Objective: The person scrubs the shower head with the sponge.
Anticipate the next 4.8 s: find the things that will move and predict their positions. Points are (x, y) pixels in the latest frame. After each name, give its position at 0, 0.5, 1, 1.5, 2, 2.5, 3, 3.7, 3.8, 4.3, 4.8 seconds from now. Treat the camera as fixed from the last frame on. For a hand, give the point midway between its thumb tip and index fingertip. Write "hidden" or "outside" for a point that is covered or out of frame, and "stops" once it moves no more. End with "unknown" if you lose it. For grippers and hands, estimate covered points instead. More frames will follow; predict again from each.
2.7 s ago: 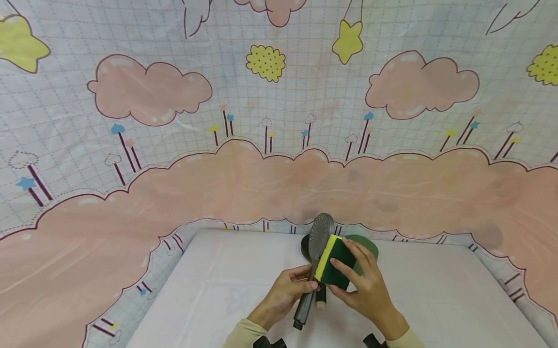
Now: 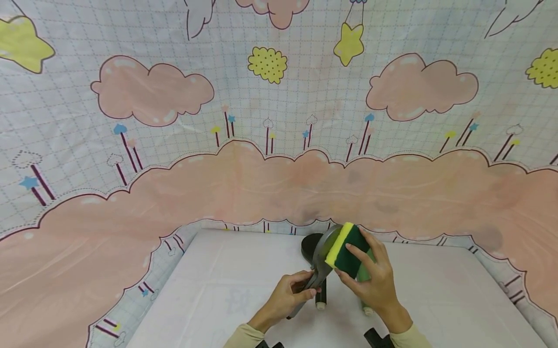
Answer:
gray shower head: (319, 266) (321, 265) (320, 263) (317, 258) (315, 255) (312, 251) (310, 246) (313, 250) (313, 250) (314, 251) (310, 247)
green and yellow sponge: (348, 249) (352, 247) (350, 250) (336, 259) (331, 267) (325, 282) (320, 292) (325, 282) (327, 278) (325, 290) (320, 298)
left hand: (313, 280) (313, 280) (313, 278) (311, 273) (306, 268) (305, 260) (304, 254) (308, 259) (308, 260) (307, 260) (303, 257)
right hand: (336, 258) (342, 254) (339, 256) (325, 266) (319, 275) (312, 291) (308, 303) (313, 293) (315, 289) (312, 300) (308, 309)

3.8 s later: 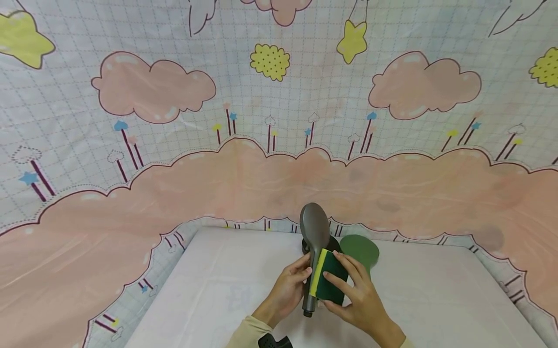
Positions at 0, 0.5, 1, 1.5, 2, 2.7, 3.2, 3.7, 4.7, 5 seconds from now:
green and yellow sponge: (329, 276) (326, 288) (321, 296) (326, 283) (324, 283) (327, 280) (322, 293) (320, 294) (325, 277) (322, 285)
right hand: (316, 288) (313, 298) (309, 307) (313, 293) (311, 294) (314, 289) (309, 304) (307, 305) (311, 288) (308, 296)

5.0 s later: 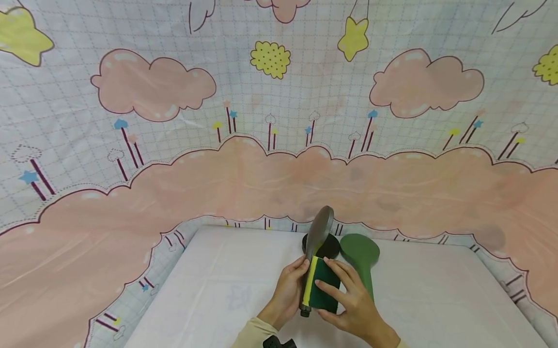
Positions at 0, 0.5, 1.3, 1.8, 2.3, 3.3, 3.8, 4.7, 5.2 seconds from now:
gray shower head: (314, 249) (315, 251) (316, 258) (315, 260) (311, 259) (287, 252) (285, 254) (286, 258) (286, 259)
green and yellow sponge: (323, 284) (324, 282) (337, 267) (349, 259) (358, 256) (378, 262) (382, 264) (384, 265) (389, 265)
left hand: (306, 256) (308, 259) (308, 262) (306, 264) (300, 265) (280, 258) (277, 260) stops
right hand: (309, 295) (310, 292) (326, 277) (337, 269) (346, 265) (366, 269) (370, 270) (373, 271) (376, 269)

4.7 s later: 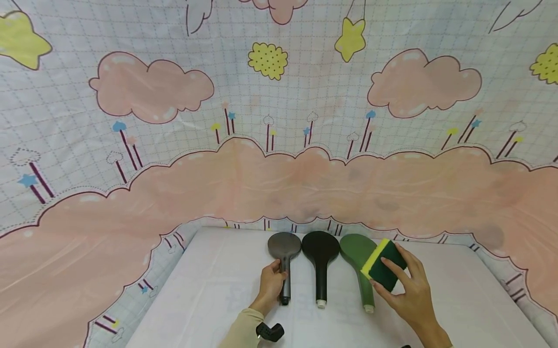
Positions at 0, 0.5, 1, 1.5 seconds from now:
green and yellow sponge: (384, 265) (389, 265) (393, 269) (397, 279)
left hand: (278, 265) (277, 264) (282, 257) (287, 254)
right hand: (372, 271) (375, 270) (379, 273) (382, 280)

